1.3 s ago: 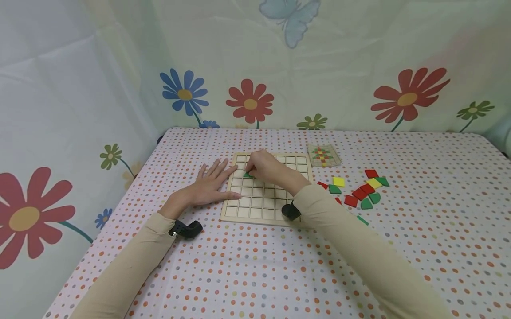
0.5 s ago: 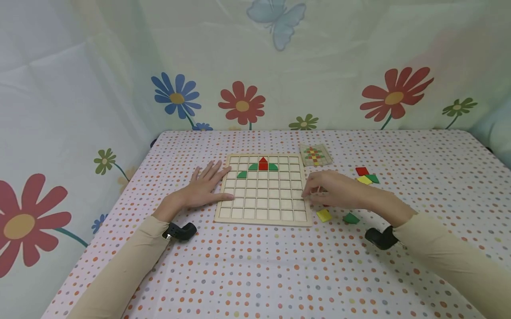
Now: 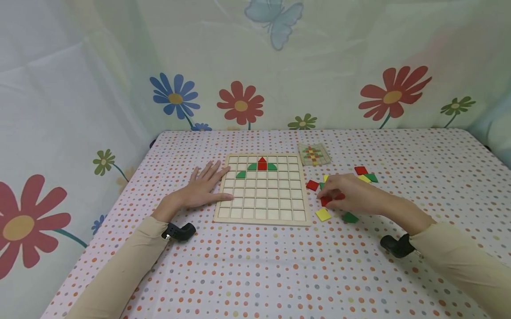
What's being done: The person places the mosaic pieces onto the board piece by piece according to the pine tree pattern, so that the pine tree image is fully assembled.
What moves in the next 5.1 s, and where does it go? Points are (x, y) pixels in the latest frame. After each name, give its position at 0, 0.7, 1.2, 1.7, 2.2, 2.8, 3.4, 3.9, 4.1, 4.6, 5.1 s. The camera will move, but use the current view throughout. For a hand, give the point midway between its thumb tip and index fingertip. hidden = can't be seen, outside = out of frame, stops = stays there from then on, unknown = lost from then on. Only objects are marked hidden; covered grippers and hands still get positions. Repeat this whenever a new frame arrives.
red square tile: (326, 200) (326, 201) (326, 200) (302, 184) (259, 174) (251, 174) stops
right hand: (332, 205) (333, 204) (334, 204) (311, 187) (269, 172) (260, 170) (259, 170) (259, 171) (260, 171) (305, 174) (342, 179)

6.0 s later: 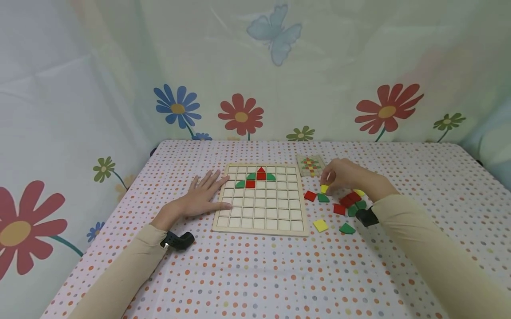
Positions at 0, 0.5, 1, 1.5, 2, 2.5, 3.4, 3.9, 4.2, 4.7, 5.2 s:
yellow square tile: (324, 189) (324, 189) (326, 187) (313, 180) (264, 183) stops
right hand: (336, 190) (335, 191) (336, 190) (321, 184) (273, 182) (269, 182) (268, 182) (271, 183) (282, 191) (318, 199) (319, 197)

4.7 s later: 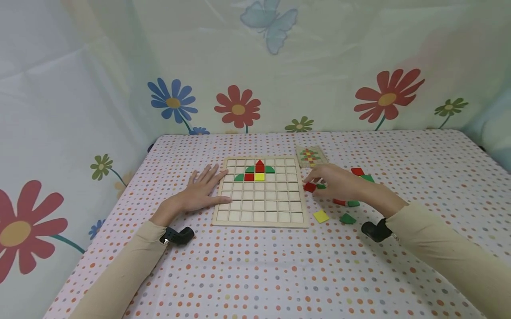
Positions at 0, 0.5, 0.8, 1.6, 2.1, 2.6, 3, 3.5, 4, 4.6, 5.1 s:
red square tile: (310, 187) (309, 187) (309, 187) (310, 185) (281, 176) (271, 177) stops
right hand: (318, 191) (319, 189) (318, 189) (317, 185) (291, 176) (280, 173) (280, 173) (279, 173) (280, 175) (297, 193) (343, 222)

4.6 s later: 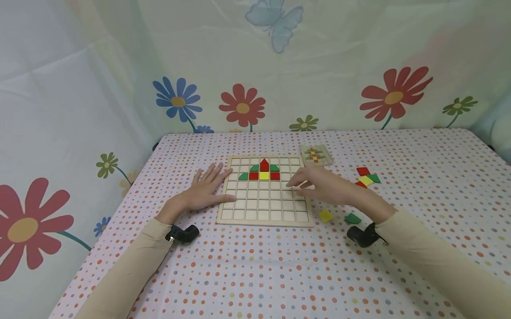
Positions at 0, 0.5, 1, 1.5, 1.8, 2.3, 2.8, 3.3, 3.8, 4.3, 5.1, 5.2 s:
green quarter-circle tile: (352, 219) (352, 219) (350, 216) (349, 216) (350, 216) (334, 208) (305, 185) (295, 176) (285, 176) stops
right hand: (301, 192) (348, 222) (357, 220) (358, 220) (357, 222) (340, 214) (315, 186) (304, 176) (294, 172) (293, 173) (295, 174) (298, 171)

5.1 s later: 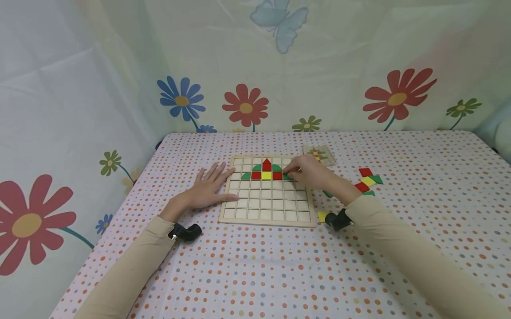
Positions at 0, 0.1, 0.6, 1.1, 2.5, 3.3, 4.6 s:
green quarter-circle tile: (360, 201) (360, 201) (360, 201) (360, 200) (331, 193) (256, 180) (255, 185)
right hand: (298, 174) (301, 171) (339, 171) (364, 202) (343, 195) (269, 179) (268, 183)

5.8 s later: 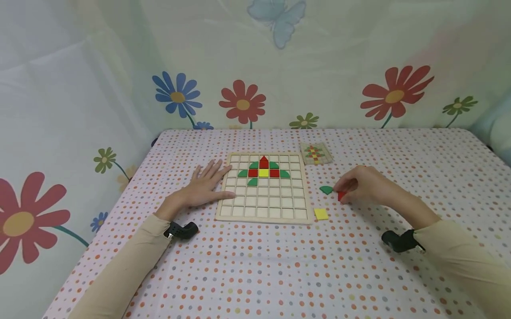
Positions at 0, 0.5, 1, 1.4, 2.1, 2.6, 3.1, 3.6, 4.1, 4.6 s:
red square tile: (342, 195) (341, 196) (342, 198) (343, 196) (282, 178) (264, 180) stops
right hand: (349, 198) (350, 198) (352, 200) (351, 199) (292, 178) (273, 176) (273, 179) (272, 179) (274, 185) (317, 188)

